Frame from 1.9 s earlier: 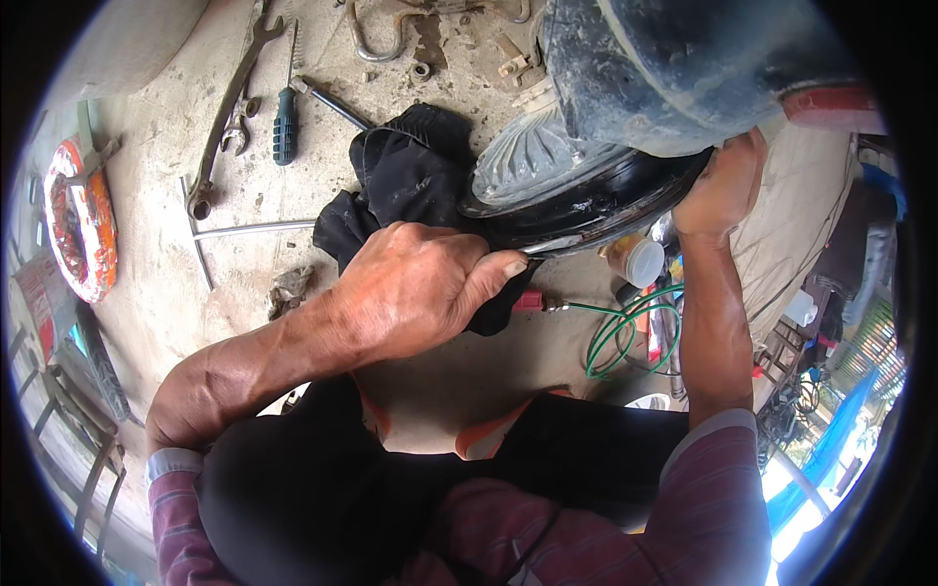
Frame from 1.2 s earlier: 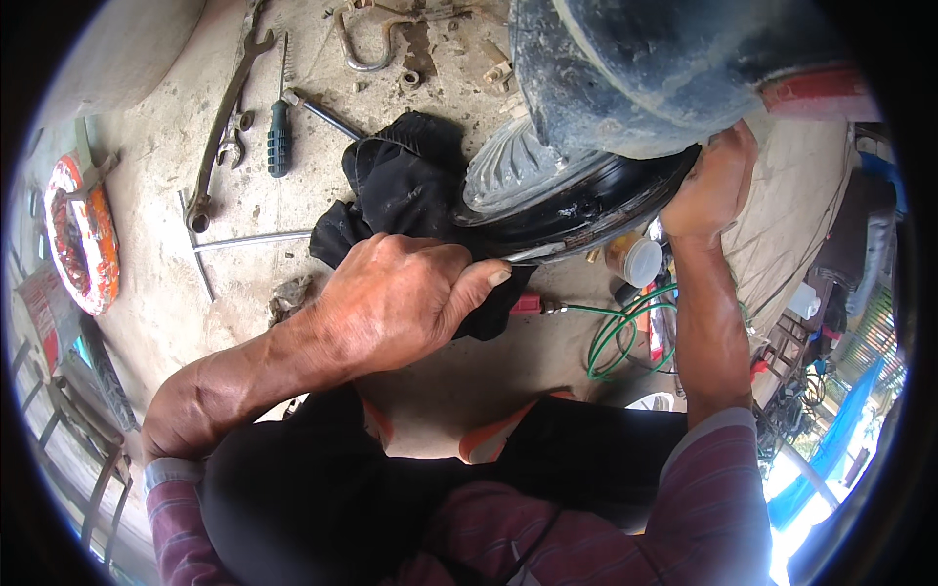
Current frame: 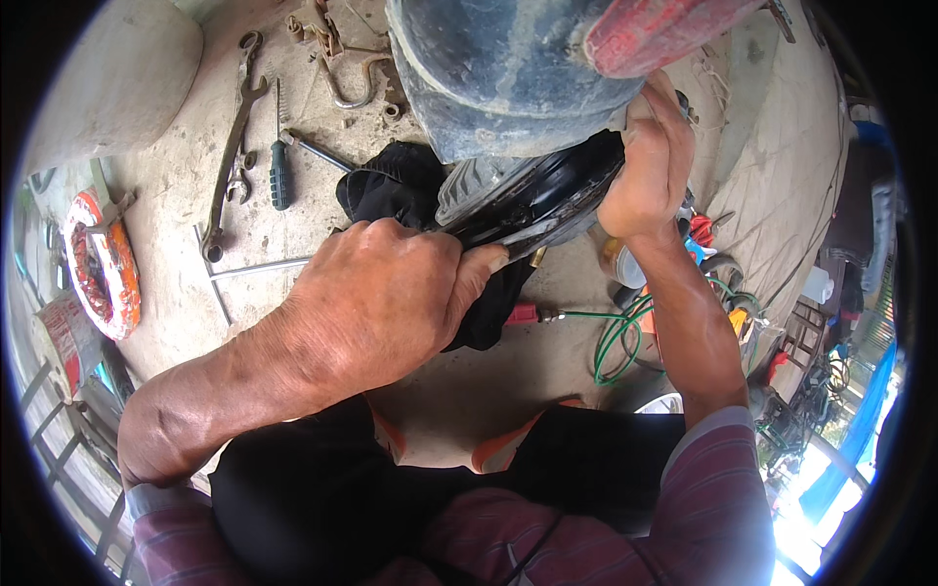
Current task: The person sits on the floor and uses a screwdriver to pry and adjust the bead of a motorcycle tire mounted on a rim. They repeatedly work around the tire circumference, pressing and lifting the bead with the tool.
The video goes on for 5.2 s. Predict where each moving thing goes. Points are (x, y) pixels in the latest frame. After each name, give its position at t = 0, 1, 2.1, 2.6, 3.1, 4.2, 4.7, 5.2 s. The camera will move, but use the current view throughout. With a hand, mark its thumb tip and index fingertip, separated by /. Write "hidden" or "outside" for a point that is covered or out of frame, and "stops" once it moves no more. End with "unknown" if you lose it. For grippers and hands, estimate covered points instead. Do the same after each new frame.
flat screwdriver with black and yellow handle: (506, 243) (465, 253) (524, 228) (522, 225) (534, 217) (494, 257) (517, 222) (475, 265)
black wheel rim with grey hub motor: (531, 190) (533, 191) (532, 185) (546, 186) (552, 176) (534, 196) (541, 177) (522, 198)
left hand: (491, 257)/(429, 282) (421, 296)/(462, 249) (461, 256)/(529, 219) (469, 251)/(532, 214) (478, 248)/(541, 210) (431, 292)/(499, 242) (465, 251)/(525, 213) (441, 280)/(505, 241)
right hand: (618, 121)/(605, 91) (617, 135)/(599, 86) (616, 138)/(600, 89) (639, 125)/(615, 82) (665, 137)/(614, 78) (643, 97)/(594, 68) (643, 114)/(599, 78) (642, 108)/(604, 69)

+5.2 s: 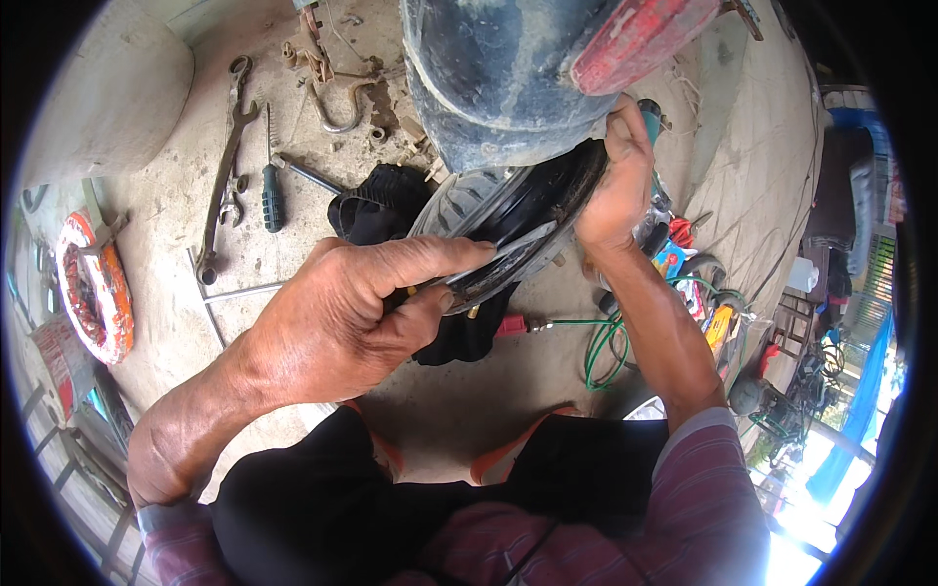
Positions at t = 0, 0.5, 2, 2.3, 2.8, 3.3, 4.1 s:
flat screwdriver with black and yellow handle: (466, 270) (493, 233) (534, 213) (525, 220) (523, 229) (449, 295) (461, 289)
black wheel rim with grey hub motor: (506, 209) (517, 190) (519, 177) (520, 181) (518, 191) (510, 210) (519, 208)
left hand: (436, 286)/(493, 247) (455, 255)/(510, 222) (478, 258)/(525, 210) (469, 257)/(517, 213) (457, 269)/(510, 220) (397, 324)/(457, 276) (436, 296)/(486, 261)
right hand: (613, 118)/(577, 85) (611, 128)/(569, 98) (612, 131)/(573, 97) (611, 134)/(570, 100) (613, 128)/(575, 98) (622, 108)/(590, 82) (615, 106)/(603, 77)

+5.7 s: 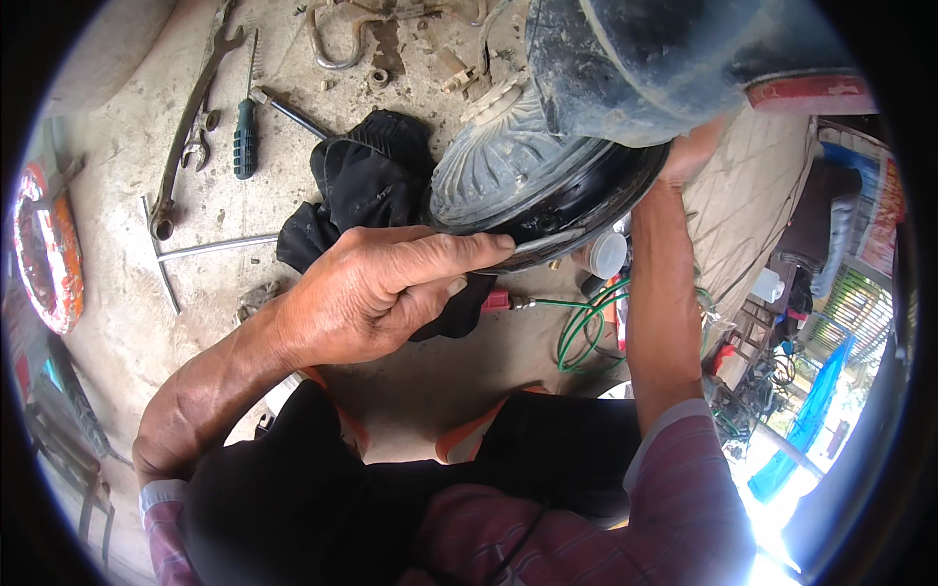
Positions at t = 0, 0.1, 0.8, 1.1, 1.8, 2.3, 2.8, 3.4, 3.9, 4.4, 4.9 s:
flat screwdriver with black and yellow handle: (491, 258) (483, 263) (515, 244) (433, 233) (500, 193) (448, 267) (484, 263) (444, 276) (449, 275) (504, 254) (541, 229)
black wheel rim with grey hub motor: (542, 176) (543, 176) (546, 172) (545, 166) (561, 169) (549, 168) (543, 166) (538, 177) (548, 181) (543, 181) (558, 177)
left hand: (444, 285)/(501, 249) (429, 285)/(485, 254) (457, 264)/(518, 230) (431, 252)/(455, 210) (512, 230)/(488, 217) (439, 277)/(427, 281) (471, 277)/(437, 287) (438, 286)/(406, 301) (419, 312)/(482, 240) (430, 276)/(535, 220) (430, 268)/(554, 215)
right hand: (689, 94)/(673, 58) (690, 90)/(670, 54) (673, 77)/(659, 45) (668, 72)/(652, 43) (671, 75)/(629, 47) (663, 74)/(645, 48) (653, 85)/(653, 66) (675, 115)/(633, 85) (669, 123)/(626, 80) (666, 129)/(627, 83) (672, 136)/(624, 91)

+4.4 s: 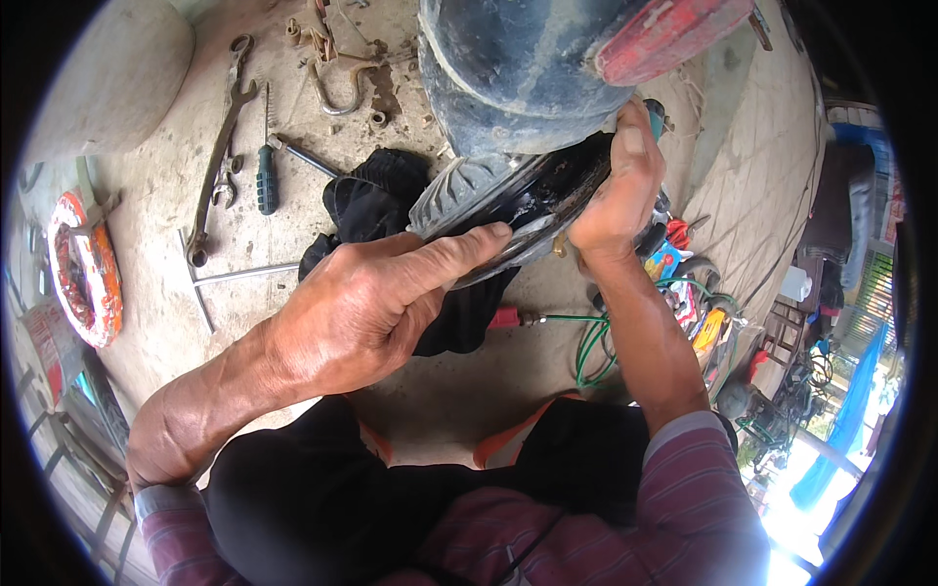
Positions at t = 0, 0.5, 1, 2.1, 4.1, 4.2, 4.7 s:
flat screwdriver with black and yellow handle: (476, 262) (503, 237) (457, 273) (464, 258) (455, 273) (456, 272) (436, 228)
black wheel rim with grey hub motor: (513, 198) (524, 192) (514, 196) (527, 182) (550, 184) (551, 184) (536, 178)
left hand: (418, 285)/(499, 231) (412, 276)/(511, 224) (376, 315)/(461, 253) (407, 297)/(461, 243) (421, 296)/(458, 261) (424, 293)/(460, 259) (446, 246)/(443, 226)
right hand: (617, 132)/(582, 97) (620, 137)/(580, 105) (622, 132)/(585, 102) (659, 102)/(605, 80) (684, 79)/(664, 57) (692, 84)/(667, 57) (675, 67)/(628, 56)

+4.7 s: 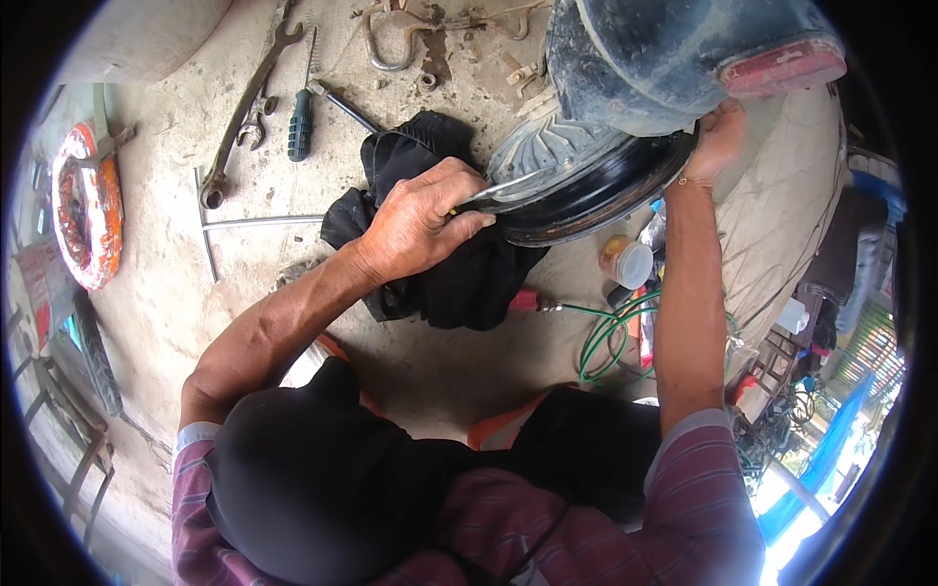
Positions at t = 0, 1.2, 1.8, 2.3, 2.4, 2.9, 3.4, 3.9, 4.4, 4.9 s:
flat screwdriver with black and yellow handle: (476, 198) (483, 264) (514, 252) (499, 242) (512, 225) (514, 236) (549, 222) (580, 200) (579, 217) (561, 199)
black wheel rim with grey hub motor: (583, 164) (571, 178) (574, 187) (569, 179) (575, 180) (569, 180) (571, 178) (576, 164) (578, 173) (570, 160)
left hand: (483, 218)/(484, 197) (476, 275)/(459, 275) (506, 267)/(471, 274) (492, 269)/(522, 228) (489, 265)/(541, 206) (444, 266)/(527, 227) (495, 239)/(584, 205) (524, 219)/(598, 190) (541, 236)/(598, 198) (522, 236)/(567, 179)
right hand: (727, 85)/(684, 65) (675, 68)/(661, 59) (662, 69)/(642, 57) (652, 66)/(639, 65) (650, 66)/(639, 66) (647, 67)/(635, 69) (640, 71)/(631, 68) (631, 80)/(617, 79) (669, 91)/(629, 76) (643, 81)/(619, 64)

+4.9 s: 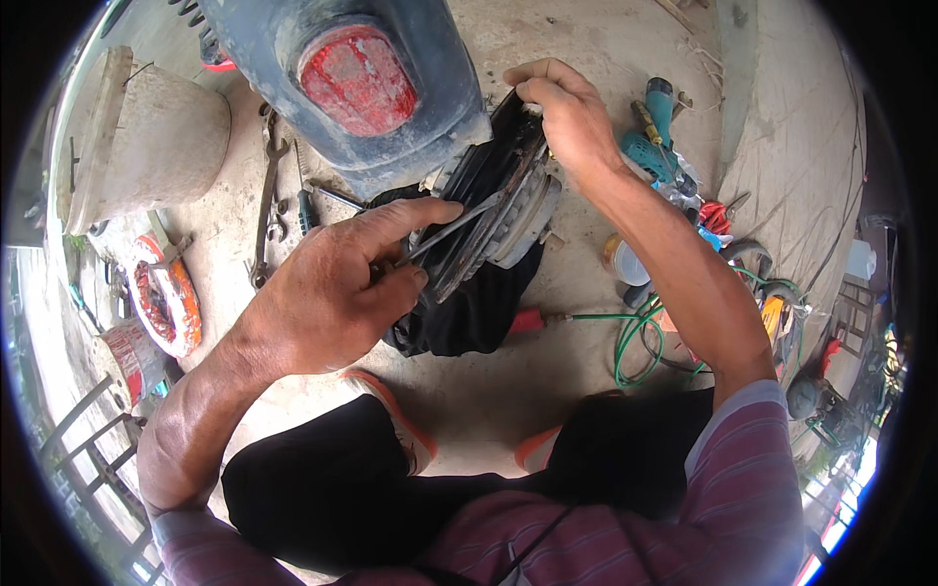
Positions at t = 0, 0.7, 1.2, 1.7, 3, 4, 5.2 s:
flat screwdriver with black and yellow handle: (429, 242) (429, 263) (483, 198) (446, 249) (482, 243) (469, 264) (468, 255)
black wheel rim with grey hub motor: (488, 190) (486, 191) (506, 173) (488, 207) (482, 208) (480, 217) (467, 216)
left hand: (395, 280)/(439, 222) (404, 303)/(434, 247) (465, 230)/(491, 190) (426, 278)/(459, 233) (443, 295)/(468, 247) (428, 316)/(454, 265) (435, 294)/(461, 243)
right hand: (525, 88)/(504, 82) (519, 73)/(494, 70) (568, 71)/(526, 85) (563, 100)/(529, 96) (563, 107)/(544, 96) (552, 112)/(532, 100) (544, 115)/(525, 100)

